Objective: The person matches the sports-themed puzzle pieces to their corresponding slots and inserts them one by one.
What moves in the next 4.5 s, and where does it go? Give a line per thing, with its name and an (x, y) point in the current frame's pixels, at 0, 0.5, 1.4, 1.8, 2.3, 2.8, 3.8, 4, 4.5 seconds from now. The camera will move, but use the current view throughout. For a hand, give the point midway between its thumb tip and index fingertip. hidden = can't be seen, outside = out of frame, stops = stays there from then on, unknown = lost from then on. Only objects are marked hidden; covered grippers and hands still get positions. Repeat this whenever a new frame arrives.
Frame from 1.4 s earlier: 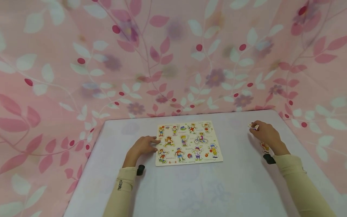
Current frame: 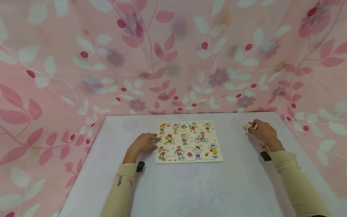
baseball player puzzle piece: (250, 127) (219, 136) (200, 149) (199, 150) stops
right hand: (250, 129) (221, 138) (200, 152) (198, 153) (198, 153) (198, 153) (245, 145) (254, 144) (270, 147)

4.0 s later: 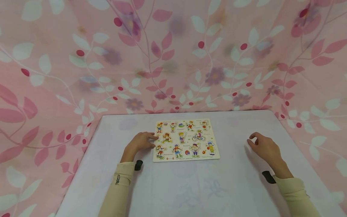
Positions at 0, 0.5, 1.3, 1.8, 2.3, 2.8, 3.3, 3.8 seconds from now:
basketball player puzzle piece: (261, 145) (261, 145) (262, 144) (257, 142) (235, 142) (221, 144) (212, 147) (211, 147)
right hand: (249, 141) (265, 144) (264, 147) (257, 144) (235, 144) (221, 146) (212, 148) (211, 149)

